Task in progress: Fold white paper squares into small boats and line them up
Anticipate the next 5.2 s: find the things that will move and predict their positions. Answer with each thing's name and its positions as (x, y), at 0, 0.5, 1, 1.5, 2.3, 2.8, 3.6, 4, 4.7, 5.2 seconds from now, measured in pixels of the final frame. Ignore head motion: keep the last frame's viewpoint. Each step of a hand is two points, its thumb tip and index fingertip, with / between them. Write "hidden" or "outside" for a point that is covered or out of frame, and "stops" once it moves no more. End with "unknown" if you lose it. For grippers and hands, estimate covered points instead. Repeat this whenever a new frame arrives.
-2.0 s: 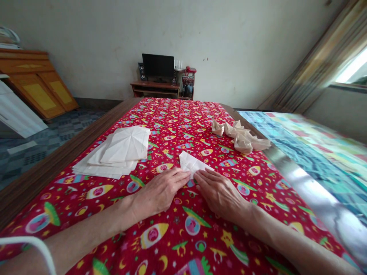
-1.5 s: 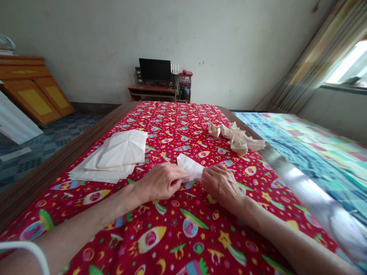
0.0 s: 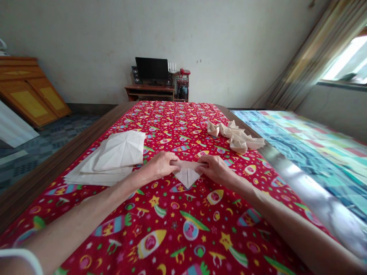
white paper square being folded: (188, 173) (189, 171) (188, 171) (190, 169) (188, 171) (188, 172) (190, 162) stops
left hand: (178, 168)/(178, 169) (178, 165)/(176, 167) (169, 171)/(176, 171) (193, 190)/(197, 173) (178, 190)/(183, 175) (181, 170)/(178, 161) (181, 156)/(179, 159) (178, 167)/(178, 170) (173, 164)/(171, 169) (173, 164)/(170, 169)
right hand: (199, 168)/(200, 170) (201, 165)/(202, 169) (204, 171)/(201, 172) (207, 174)/(201, 171) (205, 184)/(198, 174) (195, 169)/(198, 164) (203, 160)/(203, 163) (200, 169)/(200, 172) (205, 165)/(208, 171) (203, 163)/(205, 166)

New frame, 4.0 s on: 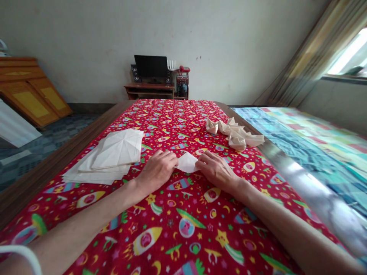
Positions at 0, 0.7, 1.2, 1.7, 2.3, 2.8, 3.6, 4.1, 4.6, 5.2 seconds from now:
left hand: (175, 165)/(176, 168) (170, 162)/(168, 167) (170, 162)/(167, 167) (182, 173)/(192, 165) (190, 180)/(195, 166) (172, 181)/(177, 168) (174, 170)/(177, 163) (170, 167)/(177, 160) (170, 165)/(176, 160) (175, 164)/(178, 159)
right hand: (197, 167)/(198, 170) (203, 163)/(205, 169) (201, 160)/(203, 164) (201, 161)/(204, 164) (197, 184)/(191, 169) (203, 180)/(198, 175) (191, 169)/(191, 172) (191, 169)/(190, 172) (194, 167)/(188, 165) (192, 164)/(189, 164)

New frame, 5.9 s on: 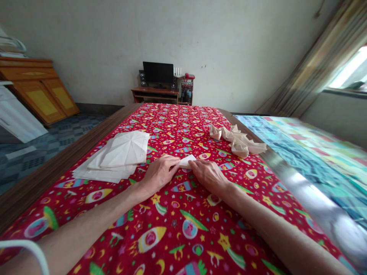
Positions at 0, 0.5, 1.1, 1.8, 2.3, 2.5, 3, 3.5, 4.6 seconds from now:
white paper square being folded: (188, 161) (186, 155) (191, 165) (192, 169) (191, 162) (189, 168) (190, 173) stops
left hand: (179, 165)/(183, 163) (187, 161)/(185, 156) (184, 162)/(189, 155) (188, 163)/(190, 167) (188, 151)/(187, 156) (186, 161)/(185, 166) (184, 174)/(194, 167) (184, 178)/(189, 177) (184, 167)/(179, 171)
right hand: (194, 169)/(191, 168) (195, 161)/(195, 165) (197, 161)/(194, 158) (198, 166)/(193, 162) (197, 159)/(198, 168) (195, 167)/(193, 168) (198, 173)/(190, 166) (198, 177)/(194, 177) (198, 169)/(200, 172)

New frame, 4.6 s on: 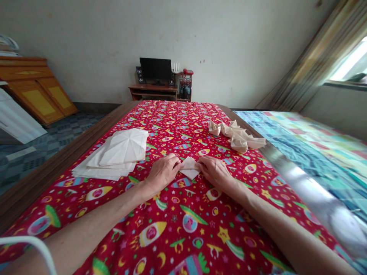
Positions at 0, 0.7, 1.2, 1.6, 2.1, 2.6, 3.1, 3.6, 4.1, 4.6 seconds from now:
left hand: (183, 164)/(179, 168) (185, 163)/(180, 167) (186, 162)/(181, 165) (186, 162)/(181, 163) (178, 164)/(178, 163) (182, 163)/(185, 150) (188, 181)/(193, 168) (188, 181)/(194, 168) (177, 181)/(185, 170) (184, 178)/(189, 169)
right hand: (198, 165)/(200, 168) (197, 164)/(199, 167) (196, 163)/(197, 166) (195, 162)/(198, 166) (195, 162)/(198, 166) (195, 162)/(197, 166) (195, 162)/(198, 166) (193, 179)/(186, 166) (198, 182)/(189, 170) (197, 172)/(192, 170)

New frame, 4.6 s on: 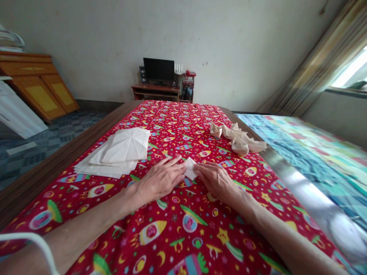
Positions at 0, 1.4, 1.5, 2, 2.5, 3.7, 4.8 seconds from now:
left hand: (185, 177)/(190, 170) (183, 159)/(185, 147) (184, 159)/(186, 152) (184, 169)/(191, 169) (183, 176)/(186, 168) (177, 165)/(175, 169) (183, 180)/(190, 166)
right hand: (199, 173)/(193, 171) (197, 160)/(198, 166) (197, 163)/(199, 167) (201, 171)/(192, 173) (200, 172)/(194, 169) (194, 162)/(196, 165) (198, 173)/(191, 171)

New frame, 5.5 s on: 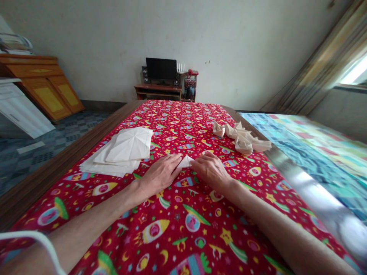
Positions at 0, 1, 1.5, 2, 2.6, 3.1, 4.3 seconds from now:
left hand: (182, 169)/(186, 159) (184, 162)/(184, 161) (181, 160)/(189, 156) (182, 168)/(185, 167) (180, 166)/(180, 170) (182, 165)/(178, 169) (180, 166)/(175, 166)
right hand: (192, 167)/(193, 169) (192, 162)/(192, 164) (190, 159)/(190, 163) (193, 168)/(191, 169) stops

